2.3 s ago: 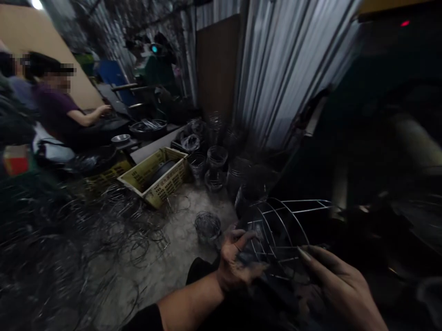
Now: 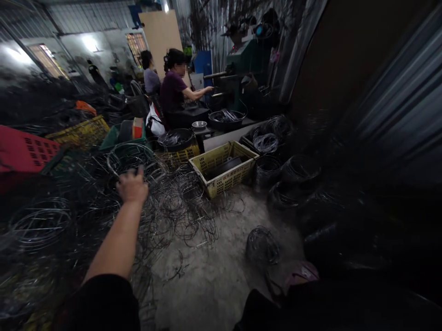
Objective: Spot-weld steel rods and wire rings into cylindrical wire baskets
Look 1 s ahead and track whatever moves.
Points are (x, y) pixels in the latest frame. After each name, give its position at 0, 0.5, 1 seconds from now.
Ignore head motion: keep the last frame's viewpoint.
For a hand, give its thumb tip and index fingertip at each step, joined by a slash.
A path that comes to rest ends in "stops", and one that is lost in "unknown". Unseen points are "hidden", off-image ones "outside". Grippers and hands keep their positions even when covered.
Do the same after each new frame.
cylindrical wire basket: (262, 248) (262, 248) (268, 238)

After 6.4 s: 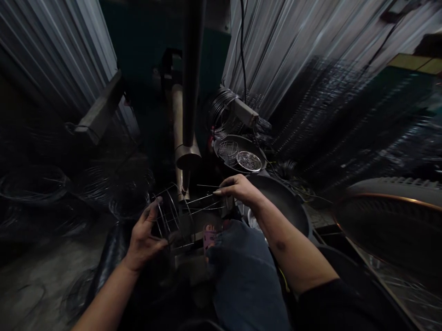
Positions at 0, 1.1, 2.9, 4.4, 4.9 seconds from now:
cylindrical wire basket: (174, 221) (175, 211) (174, 211) (172, 202) (173, 199)
thin steel rods: (206, 194) (204, 185) (213, 182) (198, 184) (199, 183)
left hand: (169, 228)/(160, 198) (177, 219)/(160, 187) (176, 220)/(159, 189) (174, 209)/(156, 181) (176, 209)/(158, 180)
right hand: (214, 193)/(218, 192) (211, 183)/(216, 183) (227, 179)/(227, 179) (203, 185)/(207, 185) (205, 184)/(209, 183)

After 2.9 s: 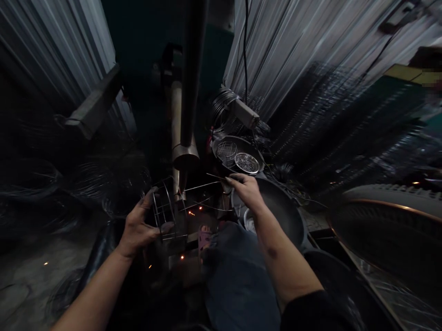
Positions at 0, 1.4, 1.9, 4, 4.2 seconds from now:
cylindrical wire basket: (170, 211) (167, 202) (169, 199) (147, 280) (147, 275)
thin steel rods: (211, 183) (195, 184) (196, 183) (185, 249) (187, 243)
left hand: (171, 221)/(155, 188) (170, 209)/(152, 180) (172, 210)/(154, 179) unknown
right hand: (225, 180)/(225, 180) (201, 186)/(205, 186) (203, 185)/(207, 184) (193, 241)/(192, 242) (186, 233)/(189, 231)

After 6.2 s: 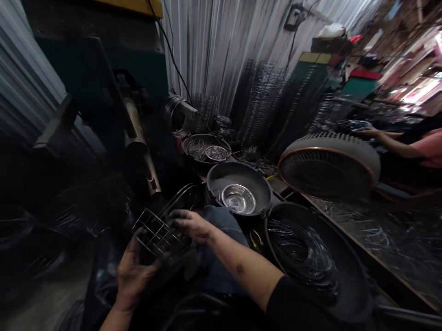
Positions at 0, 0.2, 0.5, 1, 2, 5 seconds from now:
cylindrical wire basket: (156, 235) (154, 227) (156, 218) (152, 214) (146, 201) (145, 203)
thin steel rods: (182, 198) (177, 194) (178, 191) (174, 185) (166, 172) (160, 170)
right hand: (174, 224)/(169, 219) (164, 197)/(165, 201) (170, 191)/(174, 192) (167, 181)/(172, 184) (157, 171)/(163, 174) (154, 173)/(158, 175)

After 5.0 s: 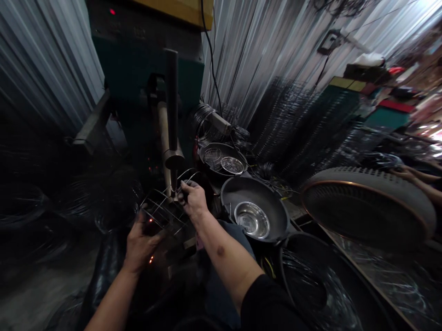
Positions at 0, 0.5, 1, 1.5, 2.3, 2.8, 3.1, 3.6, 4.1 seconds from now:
cylindrical wire basket: (164, 211) (177, 274) (165, 299) (184, 330) (189, 314) (194, 312) (194, 299) (197, 290) (195, 287)
thin steel rods: (185, 178) (178, 228) (176, 246) (176, 219) (173, 215) (174, 209) (171, 201) (173, 192) (174, 192)
left hand: (164, 228)/(148, 207) (169, 254)/(166, 239) (167, 274)/(163, 257) (160, 234)/(163, 218) (163, 225)/(165, 220) (165, 217)/(167, 214) (161, 208)/(166, 206) (162, 199)/(166, 201) (163, 198)/(167, 201)
right hand: (179, 181)/(183, 184) (141, 304)/(135, 293) (195, 242)/(186, 230) (183, 220)/(179, 219) (186, 216)/(181, 216) (188, 210)/(183, 210) (186, 201)/(183, 202) (186, 193)/(182, 193) (189, 193)/(181, 193)

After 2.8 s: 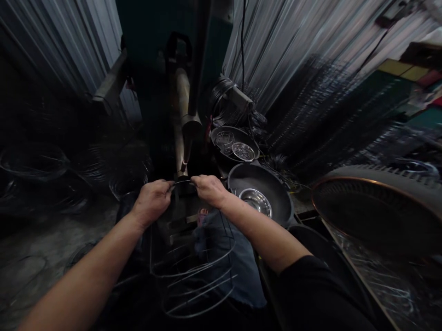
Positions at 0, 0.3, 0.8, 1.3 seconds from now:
cylindrical wire basket: (193, 268) (194, 258) (198, 252) (196, 249)
thin steel rods: (182, 181) (181, 173) (184, 165) (184, 165)
left hand: (174, 187)/(176, 185) (172, 177)/(175, 177) (172, 170)/(176, 172) (173, 169)/(177, 172)
right hand: (196, 185)/(191, 184) (195, 175)/(192, 176) (196, 168)/(191, 168) (198, 168)/(190, 167)

